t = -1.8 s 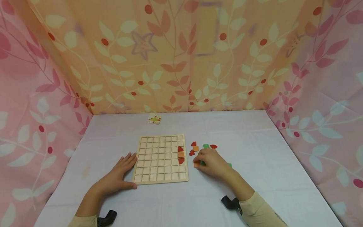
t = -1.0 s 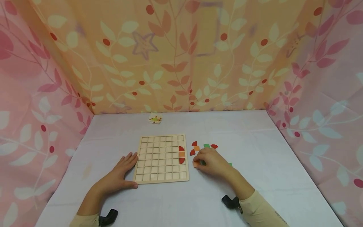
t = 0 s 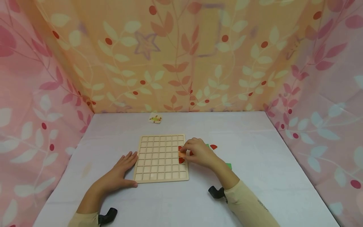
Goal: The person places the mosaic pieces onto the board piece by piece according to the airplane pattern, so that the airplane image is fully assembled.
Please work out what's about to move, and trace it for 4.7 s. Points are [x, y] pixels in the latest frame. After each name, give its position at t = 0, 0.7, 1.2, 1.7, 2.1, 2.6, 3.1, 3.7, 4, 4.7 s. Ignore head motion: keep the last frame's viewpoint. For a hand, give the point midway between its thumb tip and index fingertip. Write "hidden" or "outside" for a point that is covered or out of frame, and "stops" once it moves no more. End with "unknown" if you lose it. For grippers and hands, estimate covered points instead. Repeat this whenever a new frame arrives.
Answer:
orange square tile: [182, 154] [176, 153] stops
right hand: [180, 155] [173, 154] [172, 155] [172, 156] [172, 156] [172, 156] [176, 150] [191, 147] [194, 149] [197, 153]

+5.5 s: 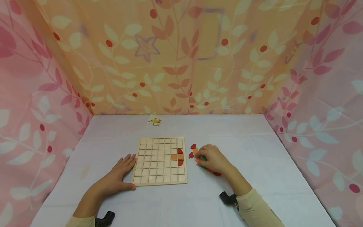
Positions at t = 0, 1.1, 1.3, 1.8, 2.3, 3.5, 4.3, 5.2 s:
orange square tile: [199, 160] [199, 160] [199, 159] [197, 157] [196, 154] [176, 158] [173, 162] [174, 163]
right hand: [195, 162] [196, 161] [196, 160] [194, 157] [193, 155] [172, 158] [170, 164] [170, 162]

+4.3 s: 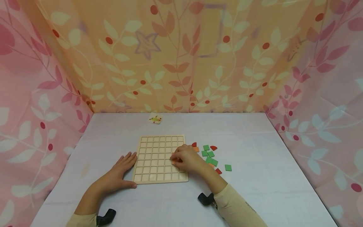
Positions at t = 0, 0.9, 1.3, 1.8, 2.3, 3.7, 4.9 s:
green square tile: [229, 168] [229, 168] [229, 168] [229, 168] [229, 168] [229, 167] [219, 154]
right hand: [171, 163] [171, 160] [183, 150] [206, 152] [226, 161] [228, 169] [219, 157]

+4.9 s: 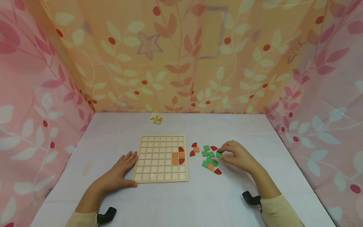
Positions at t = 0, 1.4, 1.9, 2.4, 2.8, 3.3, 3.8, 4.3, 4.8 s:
green square tile: [219, 154] [185, 147] [174, 151] [170, 155] stops
right hand: [219, 157] [184, 149] [171, 153] [168, 156] [167, 156] [166, 157] [177, 148] [200, 146] [213, 154]

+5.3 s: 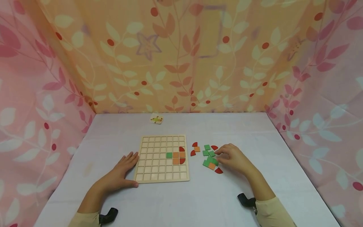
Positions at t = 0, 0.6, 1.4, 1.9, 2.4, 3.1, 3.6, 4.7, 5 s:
green square tile: [216, 162] [215, 161] [215, 161] [215, 161] [215, 161] [214, 155] [200, 147] [169, 158] [169, 160]
right hand: [216, 158] [215, 161] [216, 162] [216, 162] [215, 163] [215, 157] [199, 150] [168, 159] [167, 161]

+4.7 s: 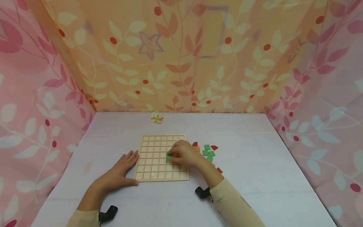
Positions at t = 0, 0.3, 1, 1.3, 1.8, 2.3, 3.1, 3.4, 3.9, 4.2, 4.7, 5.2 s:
right hand: [168, 159] [167, 160] [167, 162] [167, 162] [169, 157] [188, 149] [212, 149] [214, 151] [212, 153] stops

